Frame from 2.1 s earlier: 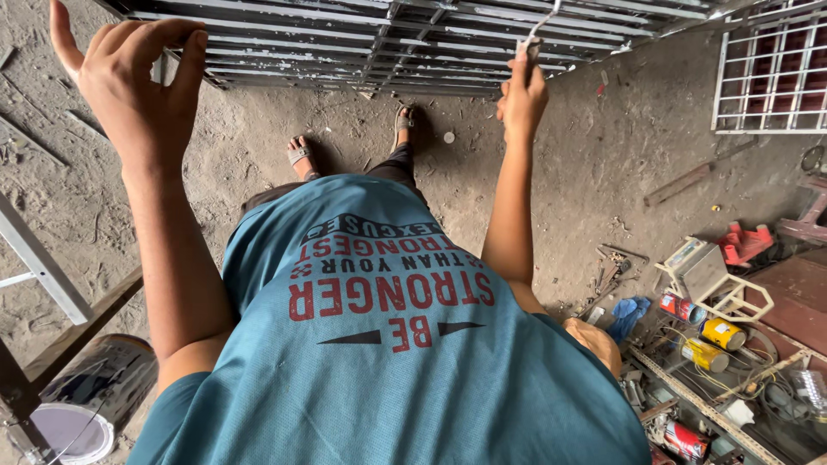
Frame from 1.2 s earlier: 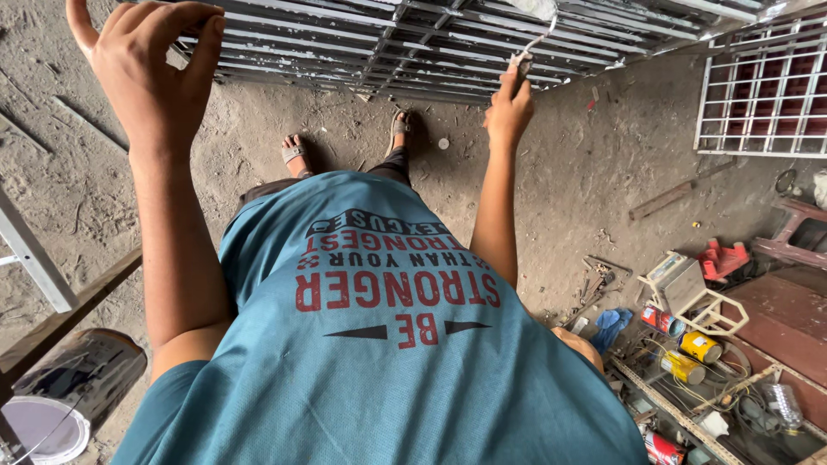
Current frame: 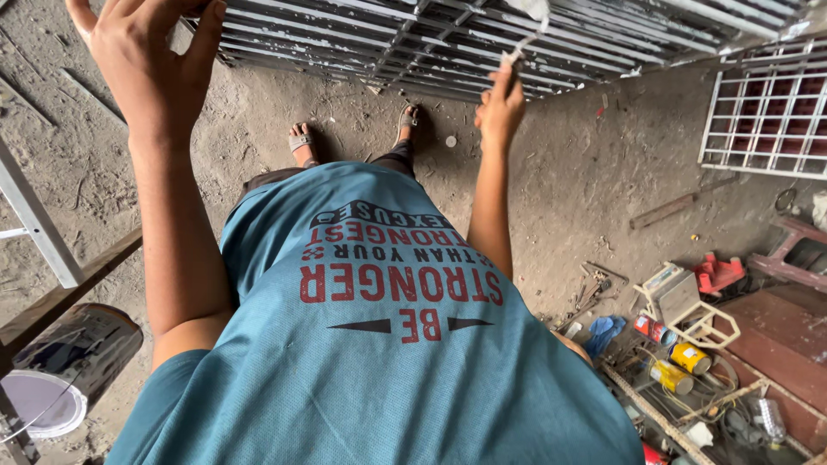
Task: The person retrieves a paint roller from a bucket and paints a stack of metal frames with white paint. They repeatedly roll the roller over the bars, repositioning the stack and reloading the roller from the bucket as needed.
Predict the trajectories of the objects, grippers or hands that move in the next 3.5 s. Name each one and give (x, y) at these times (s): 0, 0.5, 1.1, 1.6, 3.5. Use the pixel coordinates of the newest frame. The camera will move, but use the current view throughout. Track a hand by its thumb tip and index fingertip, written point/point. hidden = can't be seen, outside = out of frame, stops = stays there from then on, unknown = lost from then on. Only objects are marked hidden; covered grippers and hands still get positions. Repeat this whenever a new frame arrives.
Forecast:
small paint roller: (523, 43) (509, 30) (503, 32) (519, 39) (423, 7)
left hand: (203, 21)/(204, 20) (204, 15)/(209, 11) (179, 1)/outside (156, 2)/outside (20, 44)/(12, 43)
right hand: (502, 67)/(485, 77) (487, 58)/(478, 71) (485, 65)/(478, 78) (486, 61)/(479, 74) (424, 47)/(428, 47)

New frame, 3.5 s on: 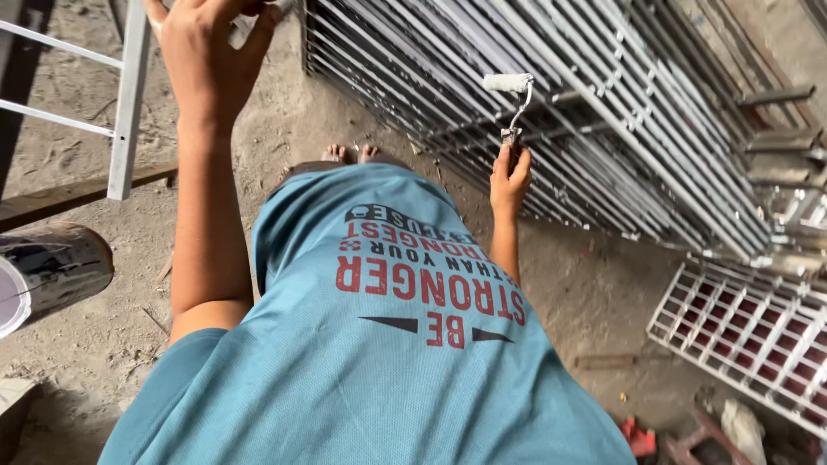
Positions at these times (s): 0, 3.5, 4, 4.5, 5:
small paint roller: (516, 119) outside outside outside (502, 123)
right hand: (503, 146)/(504, 146) outside outside outside (487, 144)/(509, 148)

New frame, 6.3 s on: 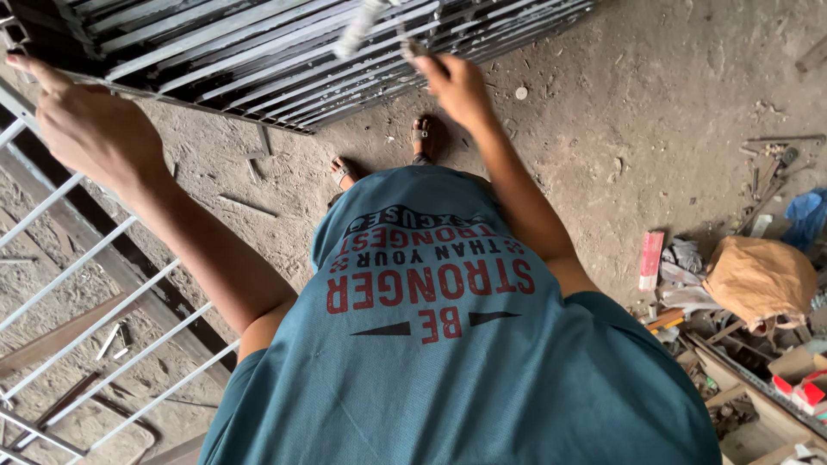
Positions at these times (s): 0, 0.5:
small paint roller: (399, 34) (435, 21)
left hand: (72, 110)/(10, 60) (75, 90)/(19, 57)
right hand: (423, 62)/(431, 81) (460, 53)/(455, 65)

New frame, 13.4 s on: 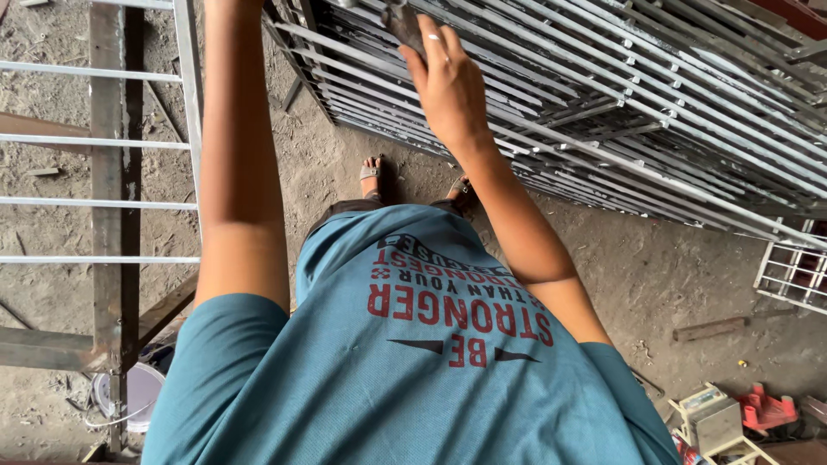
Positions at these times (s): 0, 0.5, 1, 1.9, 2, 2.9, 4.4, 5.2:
small paint roller: (392, 13) (400, 23) (445, 50) (459, 58) (491, 70) (605, 124) outside (678, 168)
right hand: (404, 49)/(424, 17) (414, 69)/(435, 40) (457, 95)/(478, 72) (466, 104)/(486, 87) (496, 117)/(512, 106) (599, 163)/(617, 158) (363, 28)/outside (650, 205)/(674, 203)

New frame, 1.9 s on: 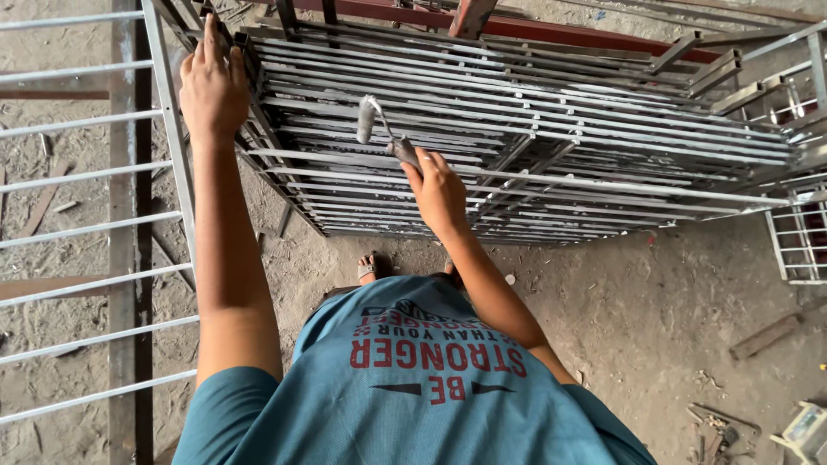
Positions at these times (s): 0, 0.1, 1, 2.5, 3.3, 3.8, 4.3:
small paint roller: (389, 133) (418, 136) (520, 148) (285, 105) (596, 164) (583, 160) (572, 161)
left hand: (234, 45)/(202, 11) (234, 46)/(205, 13) (235, 49)/(203, 17) (226, 41)/(188, 17) (208, 63)/(197, 56) unknown
right hand: (405, 164)/(418, 148) (434, 168)/(445, 158) (527, 178)/(542, 171) (308, 129)/(306, 104) (587, 200)/(608, 193) (576, 195)/(597, 185) (565, 197)/(585, 188)

